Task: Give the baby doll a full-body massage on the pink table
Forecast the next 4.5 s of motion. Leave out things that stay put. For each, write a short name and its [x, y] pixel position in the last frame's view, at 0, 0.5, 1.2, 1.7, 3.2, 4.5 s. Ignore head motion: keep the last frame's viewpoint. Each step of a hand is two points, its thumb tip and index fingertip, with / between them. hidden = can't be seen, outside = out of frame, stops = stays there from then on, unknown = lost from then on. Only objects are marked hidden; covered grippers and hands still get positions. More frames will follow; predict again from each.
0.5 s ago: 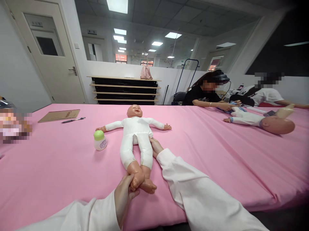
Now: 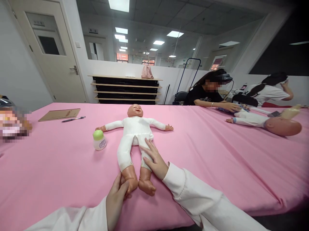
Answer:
small white bottle with green cap: [99, 141] [99, 141] [99, 141] [99, 138] [110, 138] [110, 138]
right hand: [143, 157]/[141, 145] [145, 151]/[144, 140] [145, 150]/[146, 138] [125, 131]/[120, 128] [130, 130]/[117, 132] [133, 130]/[118, 132]

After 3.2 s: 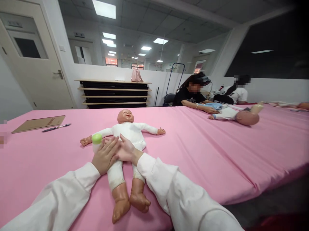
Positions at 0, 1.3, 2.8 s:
left hand: [114, 151]/[117, 139] [118, 160]/[124, 147] [128, 116]/[129, 110]
right hand: [120, 133]/[106, 137] [123, 133]/[107, 137] [135, 116]/[134, 110]

